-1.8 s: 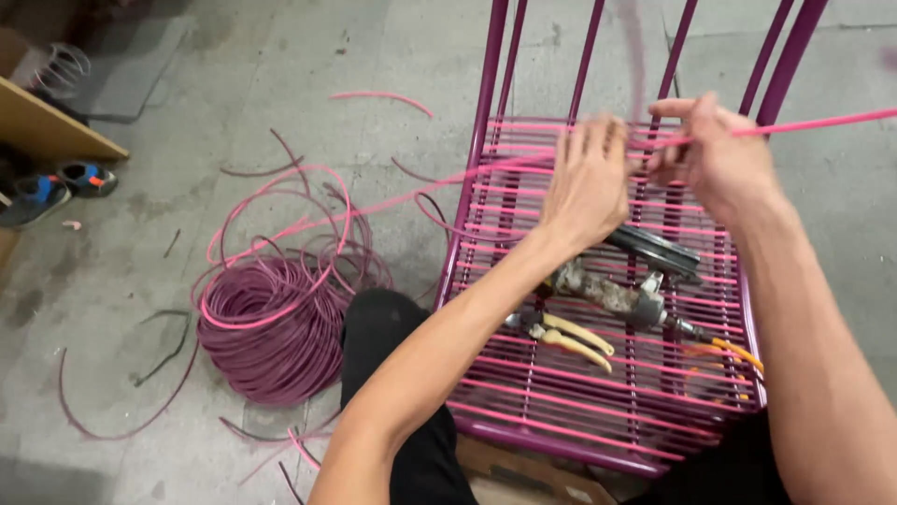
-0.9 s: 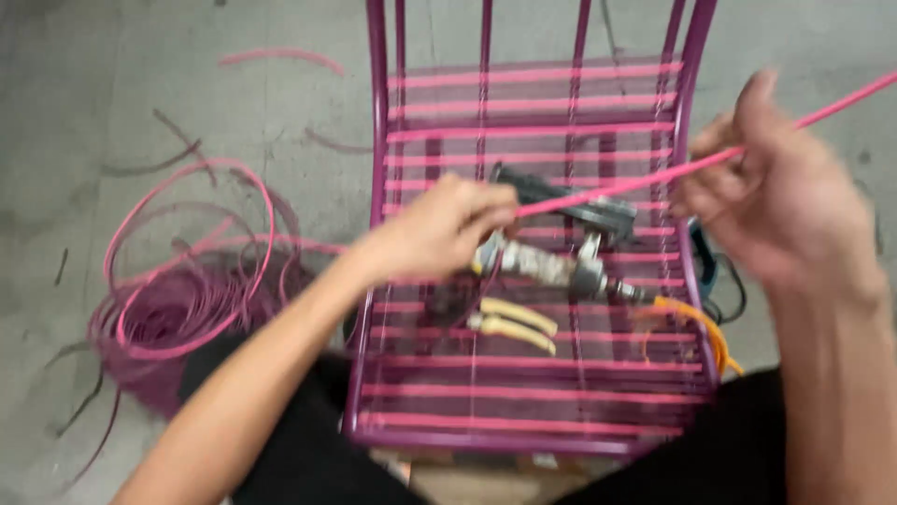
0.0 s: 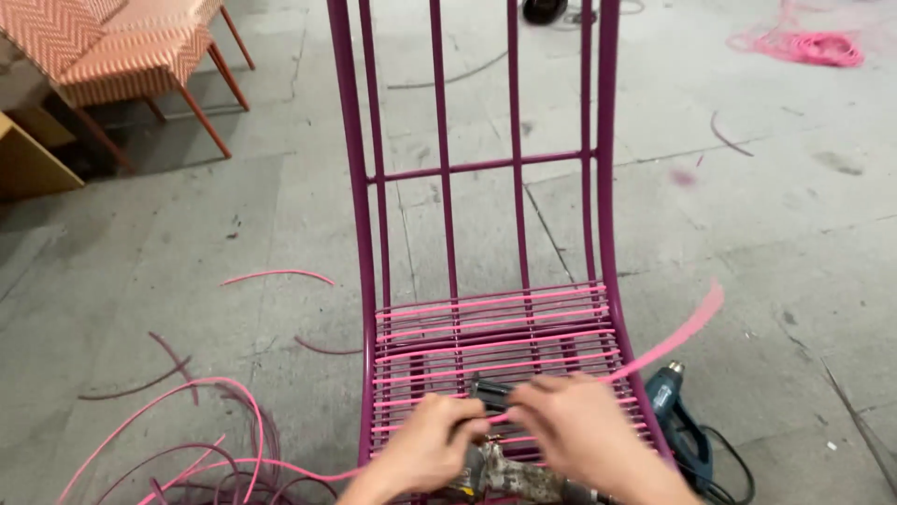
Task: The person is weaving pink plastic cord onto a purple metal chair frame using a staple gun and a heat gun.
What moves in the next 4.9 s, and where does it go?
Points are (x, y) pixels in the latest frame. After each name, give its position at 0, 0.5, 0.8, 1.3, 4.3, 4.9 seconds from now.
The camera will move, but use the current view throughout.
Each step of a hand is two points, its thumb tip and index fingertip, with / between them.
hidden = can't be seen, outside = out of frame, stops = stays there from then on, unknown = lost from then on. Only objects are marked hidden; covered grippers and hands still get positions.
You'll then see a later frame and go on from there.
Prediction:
long pink plastic cord: (301, 471) (253, 489) (253, 497) outside (430, 176) (199, 286)
left hand: (482, 428)/(480, 431) (450, 398)/(438, 410) (468, 421)/(461, 424) (465, 404)/(460, 407) (33, 250)/(46, 235) (306, 293)/(320, 265)
right hand: (511, 426)/(521, 417) (534, 391)/(552, 389) (532, 416)/(498, 404) (495, 409)/(483, 397) (323, 161)/(365, 150) (394, 288)/(394, 289)

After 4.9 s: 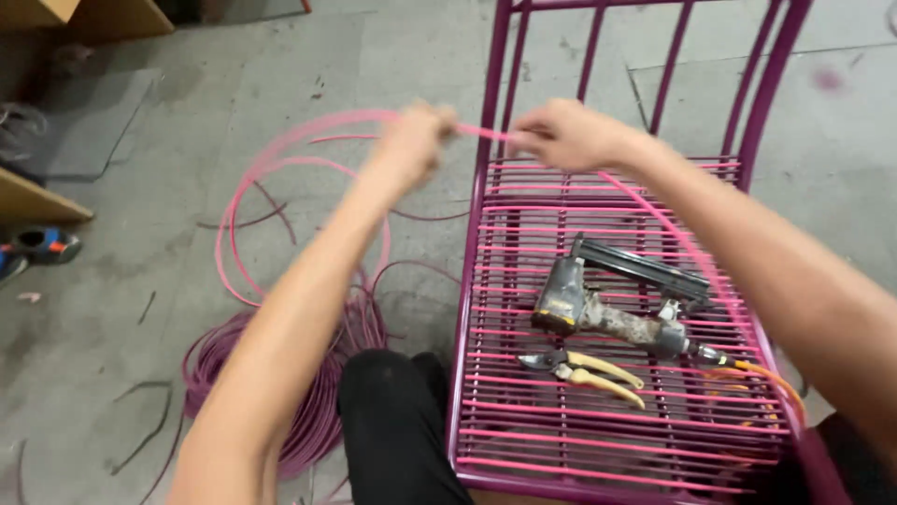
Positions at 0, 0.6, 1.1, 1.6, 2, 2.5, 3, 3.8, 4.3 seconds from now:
long pink plastic cord: (336, 119) (270, 45) (215, 84) (410, 56) (475, 53) (401, 123) (466, 112) (362, 132) (377, 136)
purple plastic cord strand: (413, 264) (413, 264) (413, 264) (438, 284) (450, 181) (453, 284) (155, 295) (486, 294) (517, 279)
right hand: (522, 148)/(516, 151) (762, 244)/(746, 230) (617, 173)/(611, 165) (560, 229)/(550, 232) (562, 203)/(549, 212) (705, 186)/(697, 192) (739, 200)/(730, 195) (683, 190)/(672, 204) (665, 175)/(640, 202)

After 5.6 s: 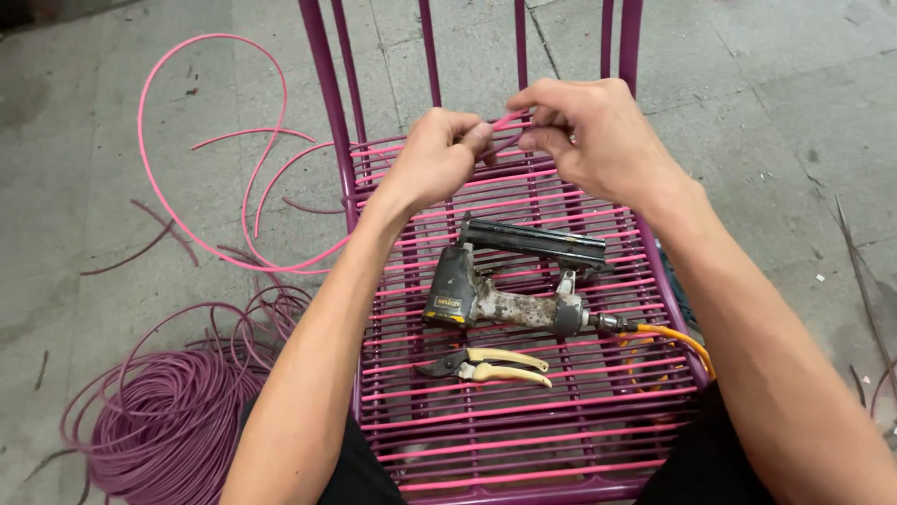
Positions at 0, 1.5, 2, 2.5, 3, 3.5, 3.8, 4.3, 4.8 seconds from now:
long pink plastic cord: (147, 168) (170, 130) (153, 143) (169, 130) (164, 157) (145, 120) (210, 102) (262, 70) (277, 48)
purple plastic cord strand: (280, 295) (324, 307) (332, 305) (337, 311) (300, 297) (313, 287) (329, 264) (359, 252) (390, 234)
left hand: (490, 128)/(492, 158) (439, 145)/(434, 159) (454, 138)/(448, 150) (466, 149)/(482, 123) (496, 132)/(506, 118) (509, 173)/(512, 170) (554, 170)/(546, 172) (589, 168)/(596, 157) (593, 119)/(603, 111)
right hand: (531, 139)/(518, 106) (562, 120)/(558, 109) (581, 78)/(574, 70) (605, 60)/(581, 56) (555, 104)/(555, 97) (547, 165)/(533, 156) (575, 172)/(566, 167) (613, 161)/(618, 159) (638, 115)/(643, 95)

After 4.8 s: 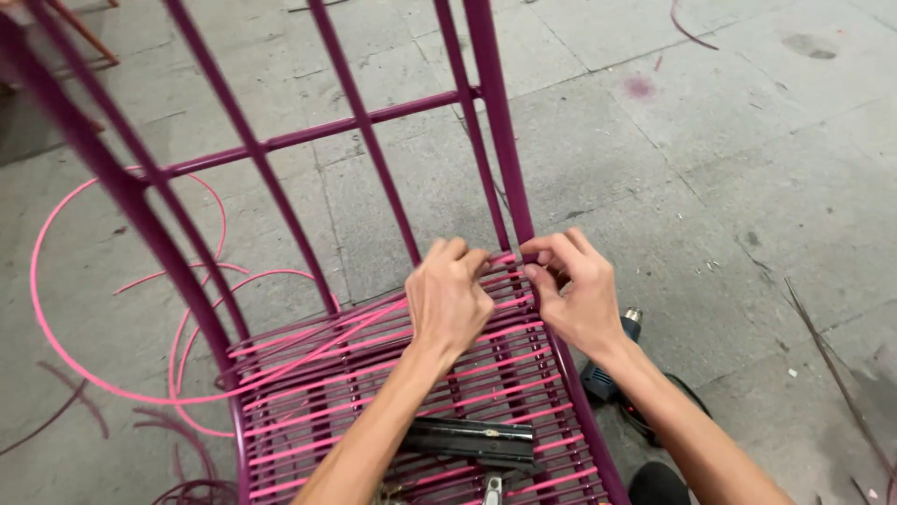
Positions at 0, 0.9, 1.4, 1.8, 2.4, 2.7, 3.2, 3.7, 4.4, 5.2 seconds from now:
long pink plastic cord: (36, 295) (49, 283) (44, 291) (16, 292) outside (102, 289) (74, 284) (69, 265) (33, 290) (7, 301)
purple plastic cord strand: (217, 480) (203, 471) (192, 475) (190, 491) (173, 468) (190, 475) (211, 454) (197, 442) (182, 467) (165, 484)
blue heat gun: (611, 365) (611, 365) (611, 365) (611, 365) (611, 365) (611, 365) (611, 365) (607, 355) (635, 359) (640, 349)
left hand: (478, 275)/(488, 264) (476, 274)/(495, 264) (474, 271)/(487, 265) (467, 280)/(480, 264) (456, 326)/(484, 311) (483, 275)/(488, 269) (466, 275)/(485, 262) (453, 274)/(472, 255) (444, 278)/(472, 251) (452, 281)/(479, 250)
right hand: (525, 270)/(526, 249) (515, 253)/(510, 248) (514, 252)/(510, 249) (526, 260)/(524, 229) (531, 321)/(520, 307) (520, 270)/(513, 261) (553, 266)/(553, 226) (613, 416)/(633, 383) (637, 395)/(638, 378) (678, 452)/(653, 421)

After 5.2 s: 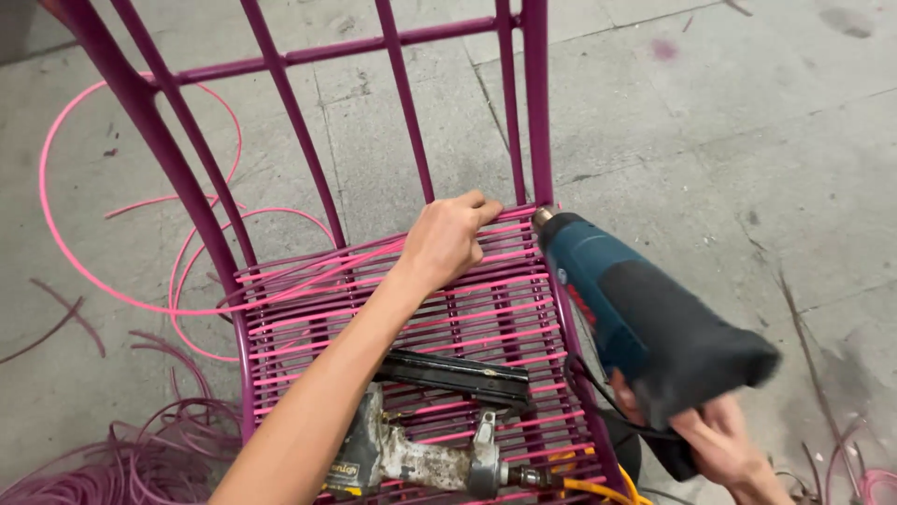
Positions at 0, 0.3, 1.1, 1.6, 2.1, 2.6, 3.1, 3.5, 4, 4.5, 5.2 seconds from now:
long pink plastic cord: (48, 217) (30, 229) (20, 243) (23, 240) (25, 237) (35, 230) (51, 222) (62, 210) (52, 226) (43, 222) (55, 219)
purple plastic cord strand: (196, 403) (195, 429) (188, 442) (186, 438) (187, 439) (189, 428) (191, 410) (203, 401) (196, 414) (189, 412) (194, 405)
blue heat gun: (645, 316) (609, 303) (639, 321) (644, 317) (645, 316) (706, 300) (641, 326) (634, 346) stops
worn gray staple gun: (428, 432) (428, 432) (428, 432) (428, 432) (428, 432) (428, 432) (428, 432) (428, 432) (428, 432) (428, 432) (561, 377)
left hand: (471, 237)/(501, 208) (471, 232)/(500, 210) (477, 214)/(484, 214) (481, 218)/(482, 221) (482, 218)/(481, 221) (483, 219)/(488, 218) (470, 221)/(507, 202) (482, 224)/(514, 202) (489, 224)/(522, 203) (491, 220)/(521, 201) (497, 217)/(521, 201)
right hand: (670, 411)/(650, 383) (642, 382)/(625, 361) (676, 405)/(624, 368) (671, 397)/(612, 338) (677, 388)/(612, 334) (682, 371)/(674, 340) (648, 367)/(659, 335) (576, 230)/(571, 213) (551, 222)/(536, 204) (466, 411)/(460, 399) (581, 435)/(557, 353)

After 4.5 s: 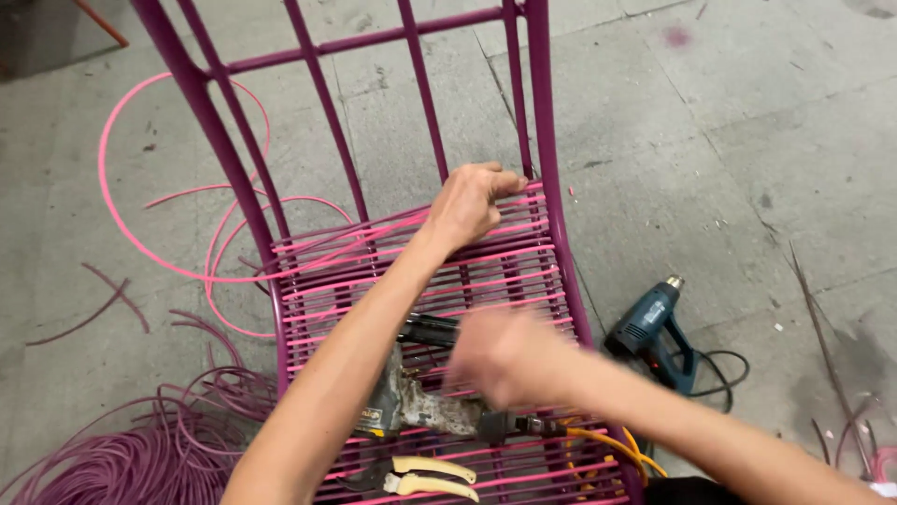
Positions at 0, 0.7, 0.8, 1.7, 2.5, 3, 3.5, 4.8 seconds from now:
long pink plastic cord: (106, 196) (116, 193) (116, 194) (106, 206) (103, 210) (105, 199) (105, 206) (122, 214)
purple plastic cord strand: (227, 369) (232, 362) (232, 359) (214, 356) (211, 359) (228, 363) (228, 370) (239, 379)
worn gray staple gun: (442, 393) (563, 343) (607, 319) (613, 231) (608, 234) (607, 231) (594, 364) (538, 361)
left hand: (498, 200)/(526, 182) (503, 197)/(526, 182) (502, 197)/(526, 180) (499, 203)/(510, 188) (498, 203)/(512, 187) (502, 200)/(516, 185) (498, 201)/(515, 183) (513, 176)/(517, 167)
right hand: (475, 370)/(469, 360) (581, 393)/(559, 318) (614, 354)/(605, 298) (599, 258)/(604, 247) (593, 260)/(597, 252) (594, 255)/(598, 255) (616, 394)/(572, 323) (556, 405)/(509, 352)

